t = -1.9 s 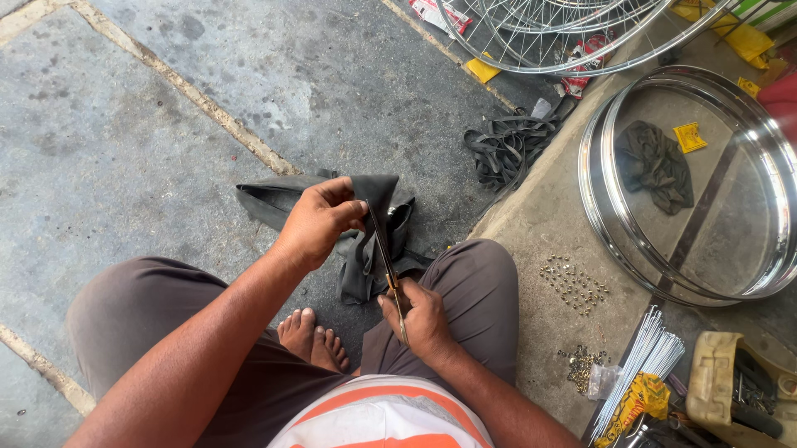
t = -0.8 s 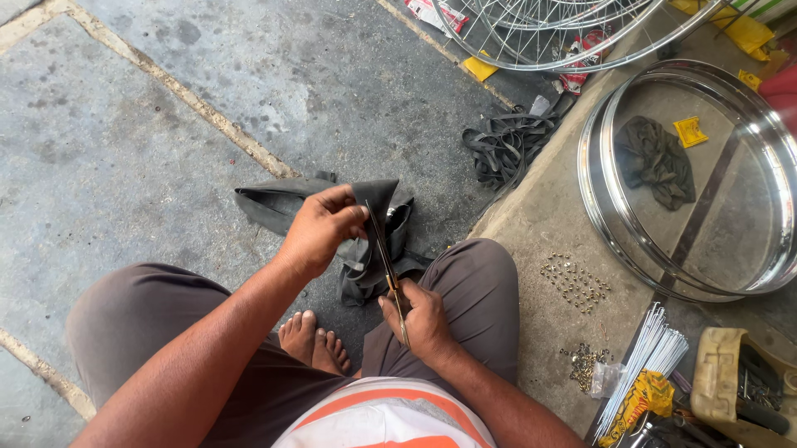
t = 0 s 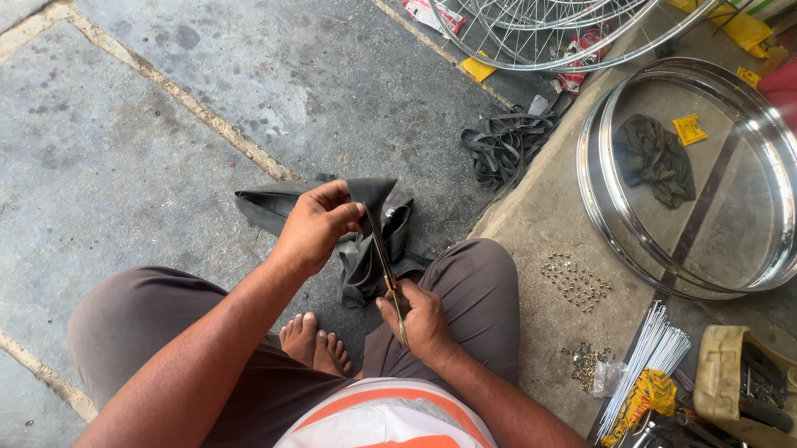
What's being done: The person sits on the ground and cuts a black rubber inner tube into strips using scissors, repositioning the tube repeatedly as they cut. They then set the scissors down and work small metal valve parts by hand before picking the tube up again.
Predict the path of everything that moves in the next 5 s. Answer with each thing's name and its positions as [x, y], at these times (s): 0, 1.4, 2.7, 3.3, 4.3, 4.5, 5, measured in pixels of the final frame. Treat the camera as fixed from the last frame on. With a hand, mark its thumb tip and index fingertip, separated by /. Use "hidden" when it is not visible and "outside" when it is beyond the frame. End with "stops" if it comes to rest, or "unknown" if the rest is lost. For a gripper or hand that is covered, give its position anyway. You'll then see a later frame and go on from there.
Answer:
black rubber inner tube piece: [370, 200] [369, 201] [374, 204] [376, 208] [382, 210] stops

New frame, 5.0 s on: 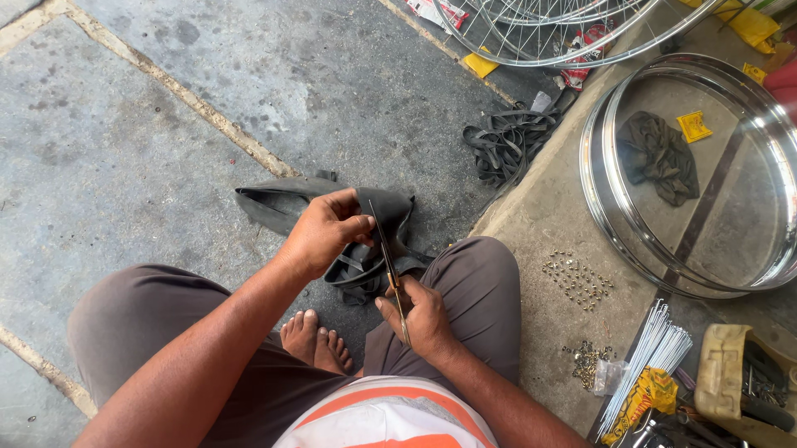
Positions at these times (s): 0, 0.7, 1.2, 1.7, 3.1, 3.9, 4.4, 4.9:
left hand: [371, 218]/[379, 207] [371, 220]/[371, 207] [364, 204]/[359, 198] [362, 201]/[356, 195] [367, 198]/[372, 207] [369, 199]/[371, 209] [366, 194]/[363, 206] [374, 200]/[368, 213]

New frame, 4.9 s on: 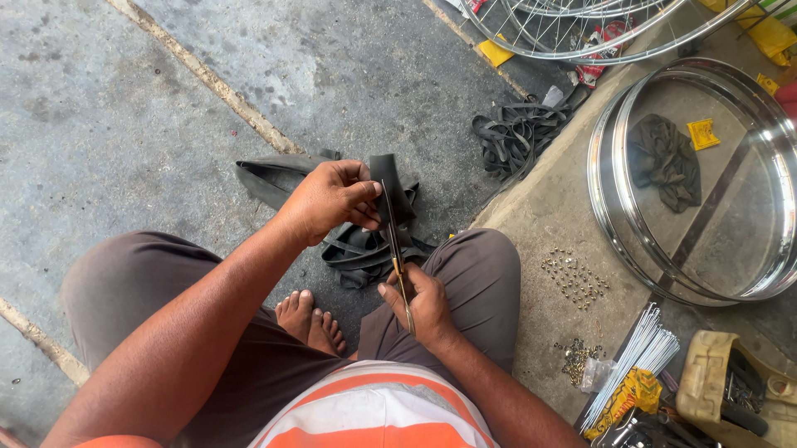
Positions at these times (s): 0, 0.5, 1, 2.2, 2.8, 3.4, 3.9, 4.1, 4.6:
brass-handled scissors: [396, 259] [395, 260] [397, 259] [394, 259] [397, 258] [526, 324] [516, 384] stops
black rubber inner tube piece: [390, 188] [379, 178] [390, 186] [386, 205] [392, 218] [369, 205] [379, 210] [383, 201] [332, 153]
left hand: [379, 183]/[372, 196] [371, 174]/[368, 185] [377, 186]/[373, 197] [374, 190]/[374, 197] [380, 197]/[379, 204] [359, 174]/[359, 181] [376, 188]/[375, 194] [377, 184]/[377, 191] [177, 80]/[176, 74]
right hand: [380, 286]/[393, 285] [382, 287]/[393, 289] [382, 286]/[394, 286] [381, 284]/[393, 289] [382, 281]/[396, 284] [528, 337]/[533, 341] [494, 271]/[499, 255] [397, 214]/[388, 208] [454, 209]/[454, 226]

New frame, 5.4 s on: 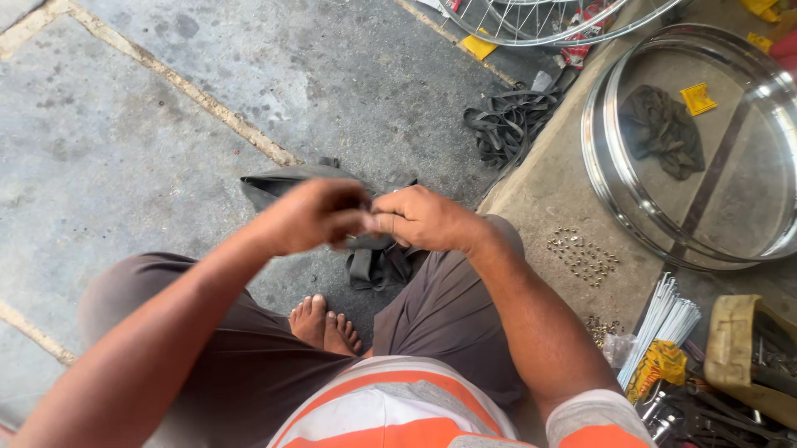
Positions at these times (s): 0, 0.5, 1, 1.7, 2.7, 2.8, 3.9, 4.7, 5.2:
black rubber inner tube piece: [371, 230] [297, 176] [323, 207] [302, 201] [392, 239] [390, 234] [388, 238] [377, 246] [385, 240]
left hand: [374, 225]/[369, 219] [120, 165]/[108, 173] [218, 191]/[203, 194] [245, 189]/[231, 194] [388, 241]/[389, 238] [380, 236]/[383, 231] [381, 251]/[378, 246] stops
right hand: [370, 221]/[383, 234] [456, 187]/[463, 203] [421, 208]/[416, 179] [347, 205]/[343, 200] [406, 226]/[404, 224] [414, 225]/[408, 217] [407, 218]/[412, 219] [388, 240]/[390, 237] [400, 224]/[406, 225]

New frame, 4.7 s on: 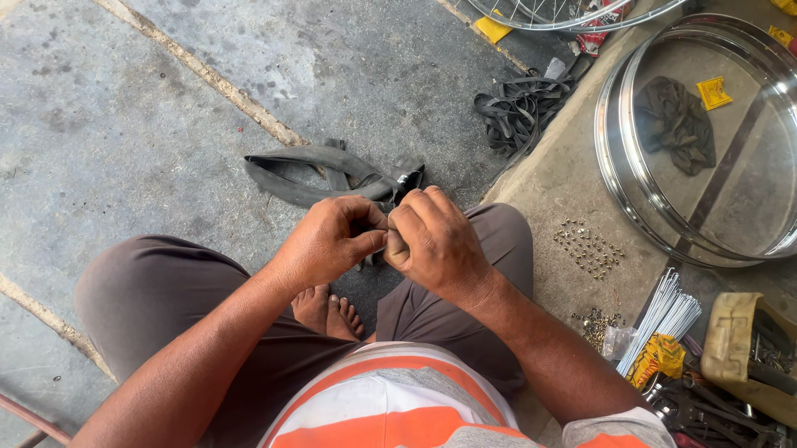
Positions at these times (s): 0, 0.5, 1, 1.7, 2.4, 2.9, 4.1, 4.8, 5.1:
black rubber inner tube piece: [385, 230] [392, 225] [375, 228] [388, 213] [395, 214] [389, 218] [391, 216] [392, 215] [397, 218]
left hand: [385, 238]/[381, 233] [384, 236]/[381, 231] [362, 220]/[365, 217] [383, 218]/[391, 205] [395, 227]/[395, 230] stops
right hand: [396, 225]/[399, 222] [408, 209]/[413, 210] [387, 238]/[381, 226] [400, 216]/[398, 179] [413, 199]/[407, 187] [400, 217]/[402, 208] [398, 218]/[405, 214] [401, 218]/[405, 211] [410, 219]/[416, 216]

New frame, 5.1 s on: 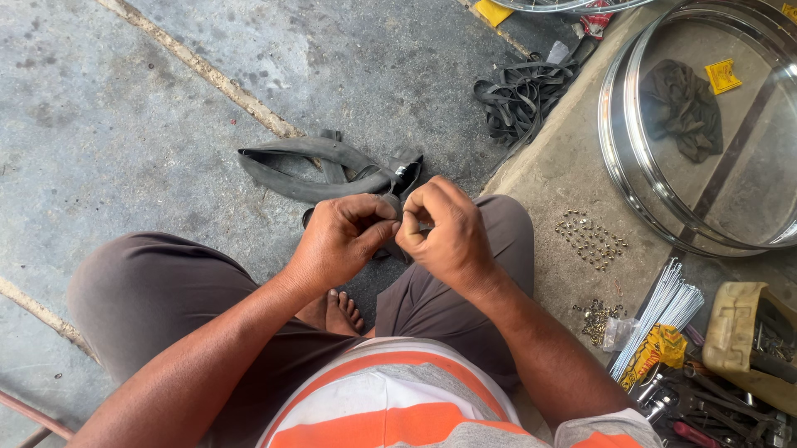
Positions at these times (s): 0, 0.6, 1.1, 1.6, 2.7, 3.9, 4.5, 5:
black rubber inner tube piece: [395, 212] [403, 213] [404, 210] [386, 208] [395, 214] [416, 204] [396, 203] [391, 208]
left hand: [394, 226]/[392, 227] [394, 235]/[393, 235] [386, 221]/[399, 203] [391, 220]/[393, 218] [393, 225]/[394, 228] [394, 236]/[404, 227] [390, 237]/[390, 189] [387, 219]/[393, 220]
right hand: [408, 213]/[414, 210] [437, 175]/[441, 176] [432, 192]/[429, 185] [400, 207]/[401, 200] [408, 211]/[405, 205] [467, 160]/[472, 146] [396, 199]/[393, 198] [404, 200]/[400, 194]

